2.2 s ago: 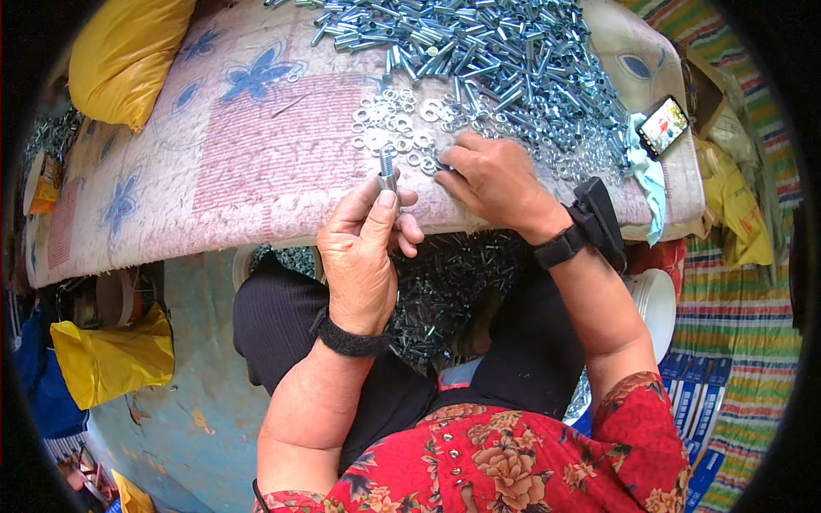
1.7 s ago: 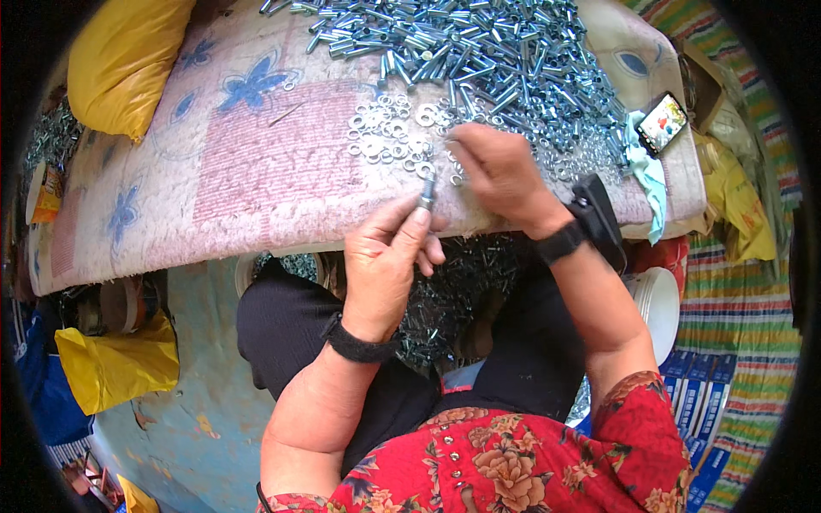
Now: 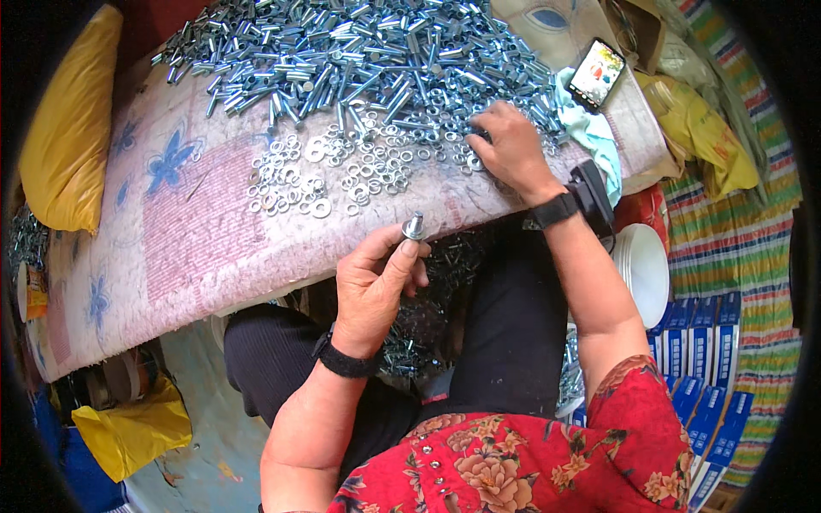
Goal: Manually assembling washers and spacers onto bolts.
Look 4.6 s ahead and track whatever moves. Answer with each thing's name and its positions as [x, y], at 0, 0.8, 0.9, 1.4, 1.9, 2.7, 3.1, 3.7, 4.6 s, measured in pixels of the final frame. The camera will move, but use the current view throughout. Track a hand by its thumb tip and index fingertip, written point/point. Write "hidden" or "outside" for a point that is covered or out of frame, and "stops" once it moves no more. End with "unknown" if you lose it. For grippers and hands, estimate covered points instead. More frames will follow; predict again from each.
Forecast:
steel bolt with sleeve: [413, 231] [421, 243] [418, 247] [394, 236] [424, 269] hidden hidden hidden hidden
steel washer: [413, 232] [420, 245] [414, 244] [393, 239] [423, 268] hidden hidden hidden hidden
steel hex nut: hidden [421, 241] [424, 241] [398, 228] [431, 265] hidden hidden hidden hidden
steel bolt: hidden hidden hidden hidden hidden hidden [390, 238] [363, 234] [374, 269]
left hand: [410, 245]/[420, 233] [418, 257]/[425, 246] [416, 262]/[423, 252] [397, 256]/[404, 248] [420, 285]/[425, 271] [408, 270]/[406, 248] [385, 259]/[394, 239] [360, 255]/[373, 240] [390, 277]/[374, 232]
right hand: [472, 134]/[477, 122] [438, 245]/[427, 224] [425, 249]/[443, 232] [368, 416]/[336, 355] [435, 278]/[429, 257] [419, 118]/[429, 112] [394, 246]/[391, 238] [325, 66]/[308, 54] [364, 273]/[394, 253]

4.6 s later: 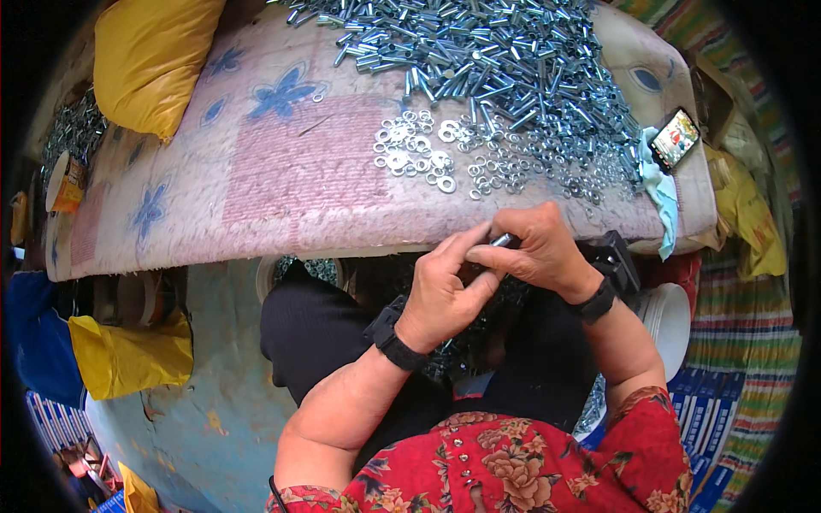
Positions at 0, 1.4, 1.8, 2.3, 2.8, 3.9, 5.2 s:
steel bolt: [480, 254] [488, 229] [509, 239] [517, 240] [518, 248] [518, 242] [514, 262]
steel spacer sleeve: [500, 241] [484, 237] [503, 245] [511, 246] [511, 255] hidden hidden
steel washer: hidden [508, 214] [529, 224] [526, 236] [516, 250] [518, 243] [527, 271]
steel hex nut: hidden hidden hidden hidden hidden [529, 236] [522, 260]
left hand: [491, 265]/[489, 221] [489, 250]/[490, 228] [506, 259]/[506, 232] [512, 260]/[516, 234] [510, 262]/[518, 248] [510, 256]/[517, 240] [512, 272]/[521, 256]
right hand: [474, 254]/[501, 245] [510, 213]/[502, 212] [538, 221]/[517, 218] [542, 225]/[531, 225] [536, 248]/[531, 240] [537, 250]/[539, 231] [529, 247]/[553, 250]

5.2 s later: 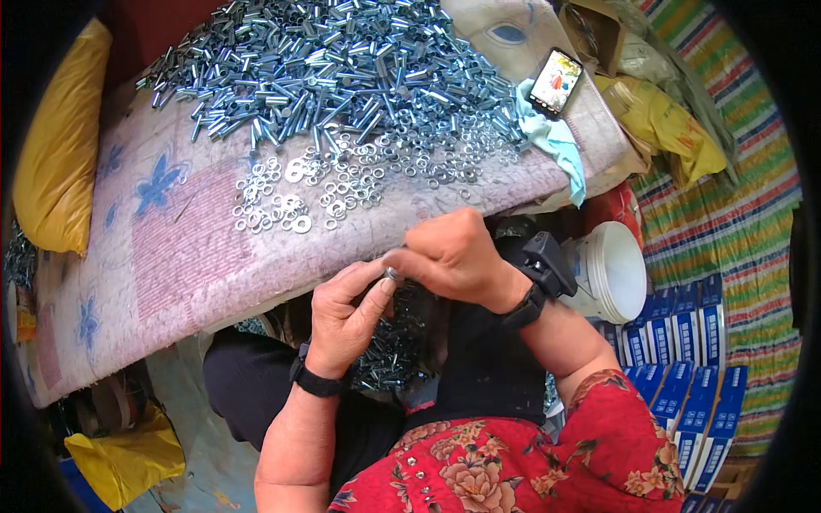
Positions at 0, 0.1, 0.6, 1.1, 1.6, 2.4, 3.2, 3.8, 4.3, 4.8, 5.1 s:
steel bolt: [390, 274] [409, 280] [383, 264] hidden hidden hidden hidden hidden hidden hidden hidden
steel washer: [405, 280] [407, 283] [384, 264] hidden hidden hidden hidden hidden hidden hidden hidden
steel hex nut: [393, 272] [418, 275] [386, 261] hidden hidden hidden hidden hidden hidden hidden hidden
steel bolt: hidden hidden hidden hidden hidden [340, 243] [391, 267] [331, 290] [332, 293] [318, 273] [304, 267]
steel spacer sleeve: hidden hidden hidden hidden hidden hidden [405, 248] hidden hidden [319, 285] [308, 277]
left hand: [391, 286]/[397, 266] [398, 294]/[407, 273] [378, 281]/[389, 265] [414, 300]/[402, 269] [373, 274]/[376, 255] [341, 263]/[353, 247] [381, 286]/[386, 267] [348, 301]/[325, 258] [341, 302]/[328, 270] [331, 294]/[318, 264] [305, 281]/[314, 261]
right hand: [393, 257]/[425, 249] [430, 185]/[415, 181] [398, 274]/[378, 245] [396, 193]/[422, 201] [342, 137]/[359, 130] [281, 103]/[293, 94] [418, 245]/[407, 234] [336, 285]/[347, 269] [325, 284]/[340, 265] [305, 223]/[317, 212] [330, 189]/[337, 187]

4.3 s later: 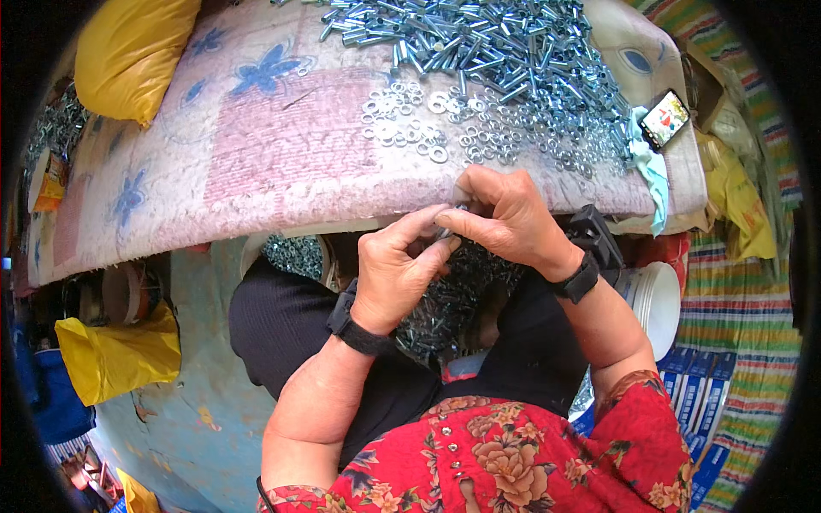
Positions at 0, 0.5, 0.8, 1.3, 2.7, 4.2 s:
steel bolt: [443, 233] [440, 209] [428, 197] [437, 200] [502, 199] [489, 197]
left hand: [448, 245]/[446, 210] [448, 233]/[441, 200] [428, 211]/[436, 196] [435, 215]/[447, 208] [500, 216]/[504, 203] [486, 223]/[492, 211]
right hand: [449, 221]/[469, 208] [438, 156]/[450, 150] [470, 134]/[475, 134] [464, 168]/[470, 163] [530, 128]/[532, 117] [496, 361]/[470, 294]

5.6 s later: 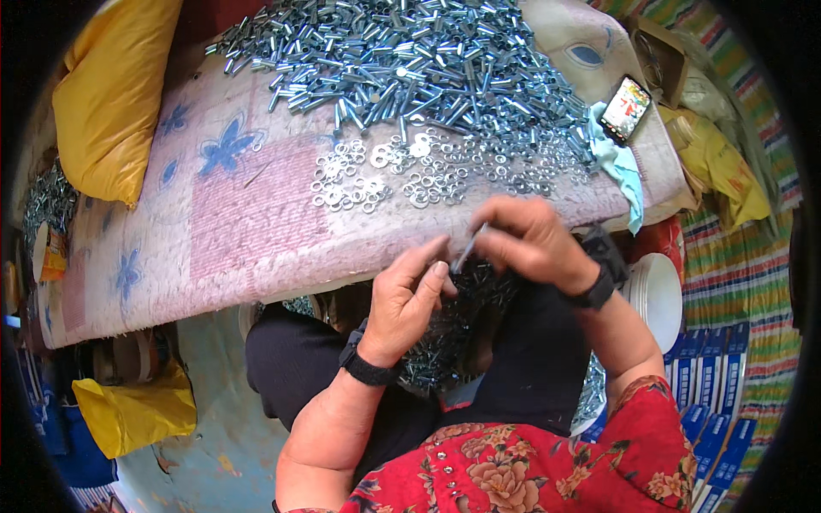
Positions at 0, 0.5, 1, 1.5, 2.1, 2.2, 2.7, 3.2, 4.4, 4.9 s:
steel bolt: [467, 250] [450, 263] [444, 264] [436, 255] [426, 243] [426, 246] [465, 255] [453, 281] [468, 268] [461, 260]
steel spacer sleeve: hidden hidden hidden hidden [404, 119] [438, 171] [491, 237] [465, 276] [460, 276] [456, 267]
left hand: [445, 269]/[452, 247] [447, 278]/[456, 264] [439, 281]/[448, 266] unknown
right hand: [482, 232]/[478, 231] [447, 106]/[447, 96] [411, 67]/[418, 50] [420, 90]/[411, 76] [410, 126]/[405, 117] [453, 171]/[435, 159] [505, 237]/[499, 188] [474, 263]/[474, 220] [500, 243]/[502, 249] [513, 182]/[514, 177]

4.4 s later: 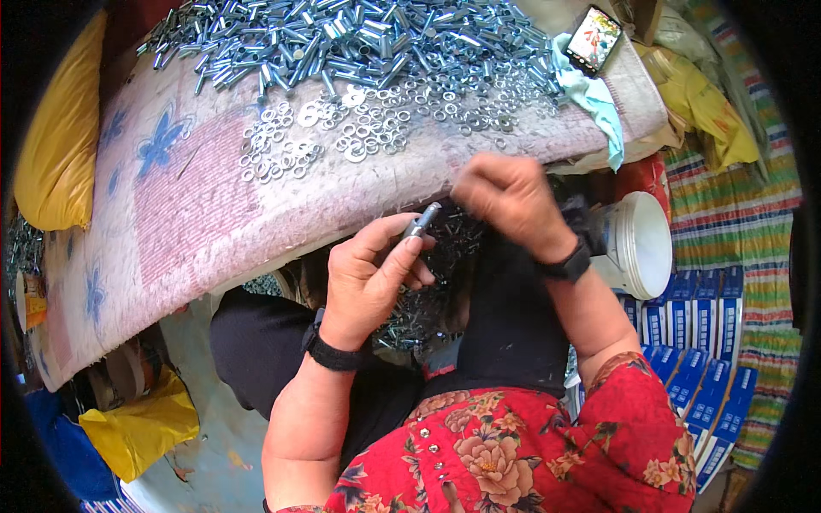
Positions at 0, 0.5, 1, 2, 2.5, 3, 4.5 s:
steel bolt: [422, 222] [414, 213] [412, 212] [419, 219] [404, 199] [411, 205] [401, 203]
steel spacer sleeve: [414, 232] [408, 222] [408, 221] [414, 229] [401, 212] hidden hidden
steel washer: hidden hidden [503, 146] [424, 213] [404, 201] [410, 208] [401, 206]
left hand: [416, 244]/[421, 221] [406, 233]/[415, 215] [406, 232]/[416, 216] [416, 242]/[419, 213] [397, 221]/[407, 208] [403, 226]/[413, 206] [389, 225]/[403, 206]
right hand: [457, 189]/[461, 196] [469, 120]/[470, 115] [502, 149]/[506, 145] [435, 191]/[405, 191] [462, 91]/[465, 84] [434, 205]/[418, 183] [447, 213]/[435, 173]

